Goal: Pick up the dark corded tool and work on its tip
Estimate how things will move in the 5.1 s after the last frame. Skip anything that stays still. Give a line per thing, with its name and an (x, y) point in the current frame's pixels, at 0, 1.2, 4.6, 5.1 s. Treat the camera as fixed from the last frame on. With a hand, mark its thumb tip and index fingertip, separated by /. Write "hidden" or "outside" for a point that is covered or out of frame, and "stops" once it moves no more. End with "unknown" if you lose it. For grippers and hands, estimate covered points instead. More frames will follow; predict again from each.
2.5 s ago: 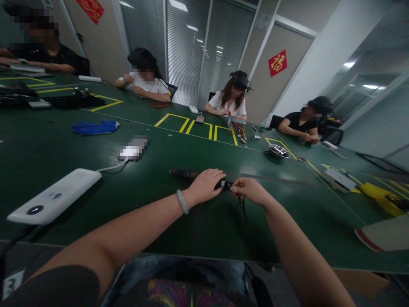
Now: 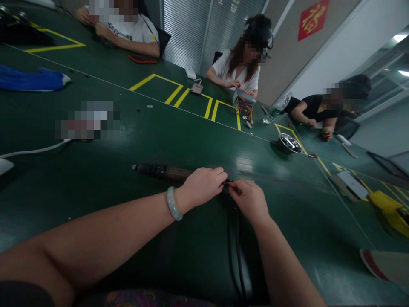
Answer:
dark corded electric screwdriver: (180, 175) (180, 175) (300, 194) (299, 188)
right hand: (232, 188)/(229, 188) (231, 185)/(226, 185) (300, 201)/(319, 203) (304, 199)/(315, 204)

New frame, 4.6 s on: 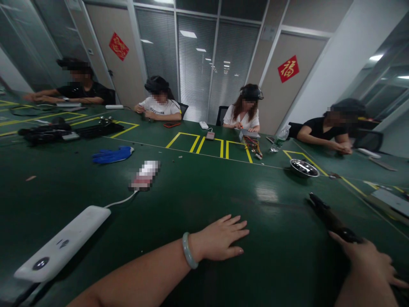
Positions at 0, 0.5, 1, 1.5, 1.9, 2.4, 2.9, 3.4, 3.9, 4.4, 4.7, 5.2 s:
dark corded electric screwdriver: (331, 220) (326, 213) (244, 197) (219, 209) stops
right hand: (333, 228)/(358, 229) (336, 225)/(353, 231) (256, 206)/(257, 197) (233, 220)/(231, 203) (274, 239)/(278, 241) (258, 230)/(258, 235) (269, 221)/(268, 221) (264, 224)/(263, 226) (265, 225)/(263, 226) (265, 223)/(263, 225) (263, 221)/(262, 224) (262, 218)/(257, 216)

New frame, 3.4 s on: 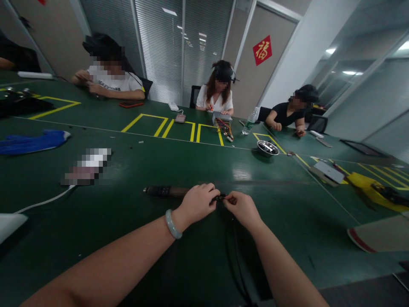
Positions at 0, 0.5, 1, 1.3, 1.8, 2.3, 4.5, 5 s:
dark corded electric screwdriver: (182, 193) (182, 193) (182, 193) (182, 192) (182, 193) (183, 193) (273, 194) (277, 190)
left hand: (217, 202)/(219, 196) (219, 200)/(219, 197) (219, 200)/(218, 197) (219, 200)/(217, 198) (218, 201)/(218, 196) (206, 246)/(218, 229) unknown
right hand: (226, 202)/(226, 203) (227, 203)/(226, 203) (227, 201)/(225, 203) (226, 199)/(225, 202) (225, 197)/(222, 196) (224, 196)/(223, 197) (177, 223)/(172, 201) (275, 197)/(288, 197)

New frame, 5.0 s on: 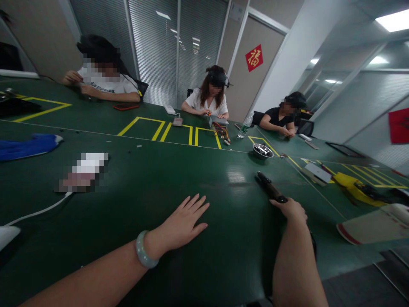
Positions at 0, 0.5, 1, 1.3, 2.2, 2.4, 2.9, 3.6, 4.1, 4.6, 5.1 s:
dark corded electric screwdriver: (273, 191) (264, 184) (192, 198) (183, 202) (185, 206) (187, 204) stops
right hand: (272, 198)/(283, 197) (267, 192)/(274, 195) (202, 205)/(207, 196) (192, 211)/(196, 199) (242, 228)/(243, 229) (233, 218)/(234, 221) (233, 206)/(231, 205) (235, 210)/(233, 209) (232, 210)/(231, 210) (231, 207)/(228, 207) (230, 206)/(225, 203)

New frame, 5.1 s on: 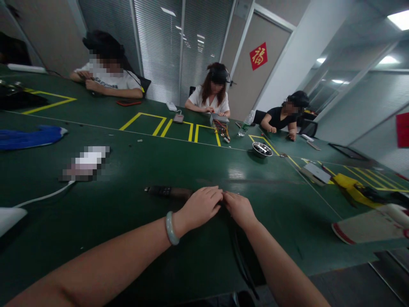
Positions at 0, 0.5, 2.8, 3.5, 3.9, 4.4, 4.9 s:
dark corded electric screwdriver: (183, 194) (185, 192) (262, 196) (269, 199) (252, 212) (146, 254) (150, 251)
left hand: (220, 208)/(223, 201) (206, 239)/(217, 218) unknown
right hand: (225, 200)/(221, 198) (225, 193)/(225, 194) (169, 230)/(166, 207) (273, 208)/(287, 210) (262, 215)/(266, 215) (185, 229)/(191, 208) (225, 260)/(224, 251)

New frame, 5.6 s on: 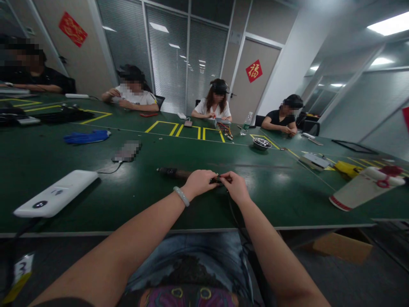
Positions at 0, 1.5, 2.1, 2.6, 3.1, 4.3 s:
dark corded electric screwdriver: (187, 176) (185, 176) (185, 177) (186, 176) (276, 178) (280, 177)
left hand: (218, 185)/(215, 180) (217, 185)/(214, 181) (216, 185)/(214, 181) (213, 182)/(217, 175) (207, 181)/(208, 169) (207, 183)/(211, 174)
right hand: (221, 179)/(220, 177) (222, 184)/(219, 184) (220, 183)/(218, 183) (221, 176)/(222, 175) (305, 198)/(302, 199) (221, 173)/(222, 159)

